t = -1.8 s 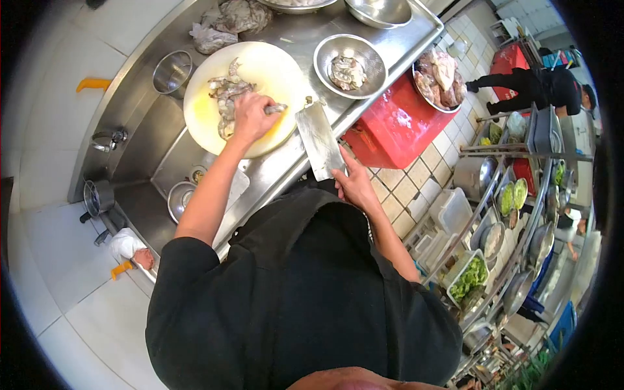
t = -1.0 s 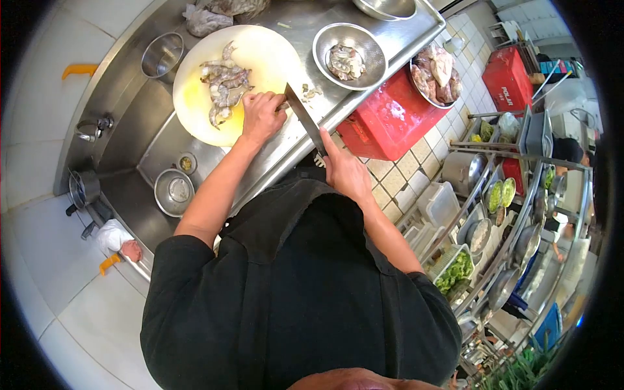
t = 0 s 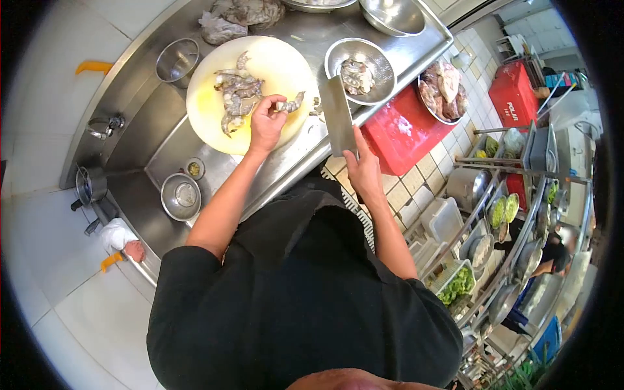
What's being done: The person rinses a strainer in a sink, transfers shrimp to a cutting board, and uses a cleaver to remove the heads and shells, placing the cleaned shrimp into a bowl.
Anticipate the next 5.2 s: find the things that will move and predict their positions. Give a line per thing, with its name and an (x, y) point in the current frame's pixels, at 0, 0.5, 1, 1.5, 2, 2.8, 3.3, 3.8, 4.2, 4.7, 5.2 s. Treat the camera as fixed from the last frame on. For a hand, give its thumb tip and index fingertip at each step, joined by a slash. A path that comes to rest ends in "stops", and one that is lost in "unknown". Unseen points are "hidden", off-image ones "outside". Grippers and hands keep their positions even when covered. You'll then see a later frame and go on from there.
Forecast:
steel cleaver with wooden handle: (338, 118) (321, 126) (313, 119) (312, 128) (312, 139) (313, 150) (309, 146) (320, 144) stops
raw grey shrimp: (291, 104) (288, 104) (288, 106) (286, 106) (282, 109) (280, 114) (277, 113) (279, 113) (279, 110) (260, 120) hidden
left hand: (283, 115)/(283, 100) (281, 113)/(283, 107) (283, 112)/(284, 105) (283, 112)/(283, 104) (279, 116)/(277, 108) (278, 121)/(275, 111) (275, 122)/(272, 113) (276, 122)/(274, 113) (285, 119)/(274, 122) (258, 117)/(258, 119) (252, 88)/(250, 78)
right hand: (345, 152)/(355, 125) (331, 155)/(339, 132) (321, 146)/(329, 124) (321, 155)/(329, 134) (325, 166)/(331, 142) (328, 176)/(330, 150) (325, 173)/(329, 145) (336, 174)/(340, 148) (338, 172)/(344, 145) (334, 169)/(340, 143) (337, 174)/(343, 148)

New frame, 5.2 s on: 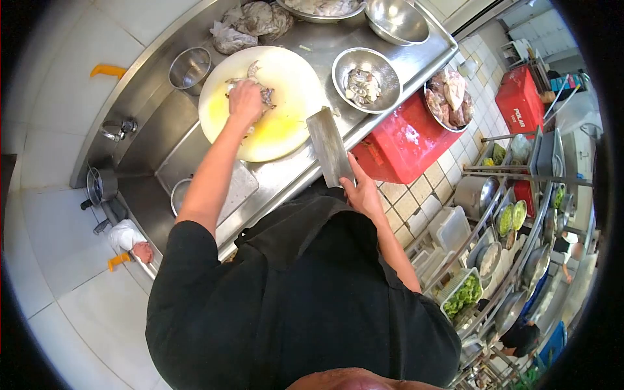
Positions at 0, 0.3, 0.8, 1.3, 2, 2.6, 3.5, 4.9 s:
steel cleaver with wooden handle: (331, 148) (307, 149) (345, 133) (331, 136) (313, 126) (345, 125) (321, 126) (319, 145)
left hand: (262, 97)/(260, 87) (254, 99)/(251, 92) (289, 113)/(278, 107) (296, 128)/(298, 119) (299, 128)/(300, 118) (291, 123)/(291, 111) (291, 124)/(294, 117) (293, 124)/(290, 117)
right hand: (344, 180)/(350, 155) (328, 178)/(328, 151) (356, 165)/(365, 138) (344, 172)/(348, 140) (338, 170)/(328, 136) (353, 161)/(361, 132) (329, 153)/(338, 132) (329, 174)/(335, 148)

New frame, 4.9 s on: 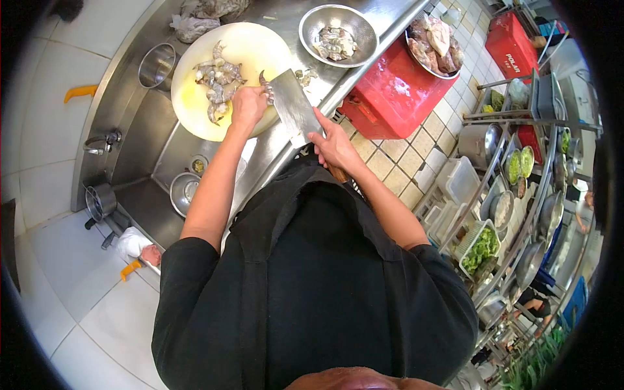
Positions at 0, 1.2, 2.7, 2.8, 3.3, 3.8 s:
steel cleaver with wooden handle: (295, 109) (309, 113) (292, 113) (293, 115) (322, 97) (297, 82)
raw grey shrimp: hidden hidden (230, 68) (235, 65) (273, 80) (273, 80)
left hand: (267, 94)/(264, 87) (266, 95)/(263, 94) (235, 75)/(227, 75) (241, 70)/(233, 72) (270, 88)/(269, 85) (268, 87)/(269, 80)
right hand: (311, 137)/(314, 109) (327, 142)/(329, 113) (319, 143)/(314, 114) (324, 142)/(317, 114) (337, 127)/(342, 103) (312, 107)/(318, 86)

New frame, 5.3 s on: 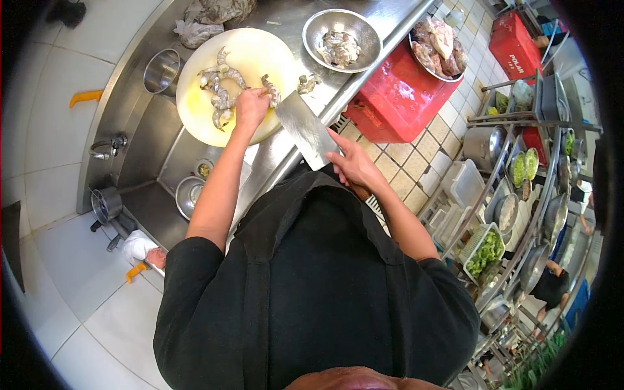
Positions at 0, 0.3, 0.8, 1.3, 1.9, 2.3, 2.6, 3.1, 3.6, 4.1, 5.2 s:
steel cleaver with wooden handle: (307, 132) (319, 122) (313, 115) (306, 114) (307, 115) (309, 117) (309, 118) (315, 117) (314, 116) (302, 115) (315, 92)
raw grey shrimp: (272, 92) (273, 96) (273, 98) (272, 101) (272, 101) (275, 102) (273, 103) (264, 92) (265, 106) (265, 111) (274, 102)
left hand: (270, 95)/(266, 89) (263, 97)/(270, 84) (264, 97)/(268, 91) (265, 99)/(265, 95) (265, 100)/(268, 96) (265, 101)/(269, 97) (263, 104)/(264, 100) (258, 95)/(256, 92) (260, 118)/(256, 110) (267, 116)/(267, 109) (272, 107)/(273, 103)
right hand: (329, 155)/(328, 129) (338, 150)/(340, 124) (330, 142)/(331, 114) (327, 141)/(328, 114) (328, 143)/(329, 116) (330, 141)/(332, 115) (330, 145)/(332, 119) (333, 145)/(336, 119) (336, 144)/(338, 117) (326, 147)/(323, 115) (337, 129)/(335, 101)

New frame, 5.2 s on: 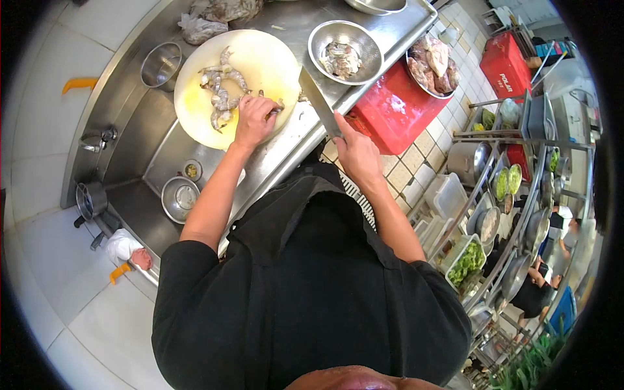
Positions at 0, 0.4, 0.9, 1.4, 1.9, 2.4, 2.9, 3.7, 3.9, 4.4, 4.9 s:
steel cleaver with wooden handle: (321, 102) (313, 119) (301, 120) (288, 110) (321, 97) (318, 110) (315, 121) (316, 122) (318, 116) (305, 101) (308, 117)
raw grey shrimp: (276, 107) (275, 106) (274, 108) (274, 109) (243, 76) hidden hidden hidden hidden hidden hidden
raw grey shrimp: hidden hidden hidden hidden hidden hidden hidden (261, 78) (280, 92) stops
left hand: (274, 113)/(275, 108) (273, 113)/(274, 106) (273, 114)/(275, 103) (273, 112)/(275, 105) (251, 79)/(245, 67) (310, 54)/(305, 34) (263, 80)/(262, 78) (260, 85)/(252, 79) (277, 103)/(273, 97) stops
right hand: (339, 140)/(339, 112) (332, 151)/(333, 123) (324, 156)/(320, 125) (318, 151)/(305, 119) (336, 138)/(340, 108) (336, 141)/(334, 113) (335, 155)/(334, 140) (328, 154)/(327, 145) (329, 147)/(340, 119) (314, 129)/(323, 106) (319, 146)/(325, 120)

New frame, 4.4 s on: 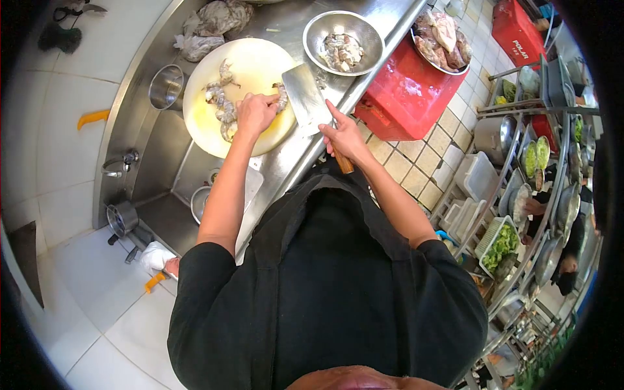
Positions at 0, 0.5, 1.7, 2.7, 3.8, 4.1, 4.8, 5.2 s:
steel cleaver with wooden handle: (307, 100) (311, 117) (310, 127) (311, 131) (318, 128) (325, 123) (316, 116) (306, 123)
raw grey shrimp: (282, 97) (282, 99) (276, 104) (275, 106) (268, 112) stops
left hand: (275, 105)/(278, 98) (279, 105)/(277, 98) (277, 113)/(274, 110) (277, 115)/(274, 114) (262, 118)/(261, 115) (273, 124)/(267, 121) (274, 114)/(269, 109) (276, 116)/(273, 110)
right hand: (319, 128)/(326, 102) (326, 145)/(330, 117) (328, 154)/(330, 125) (335, 161)/(334, 129) (341, 157)/(340, 125) (344, 155)/(345, 123) (339, 154)/(338, 121) (332, 157)/(327, 124)

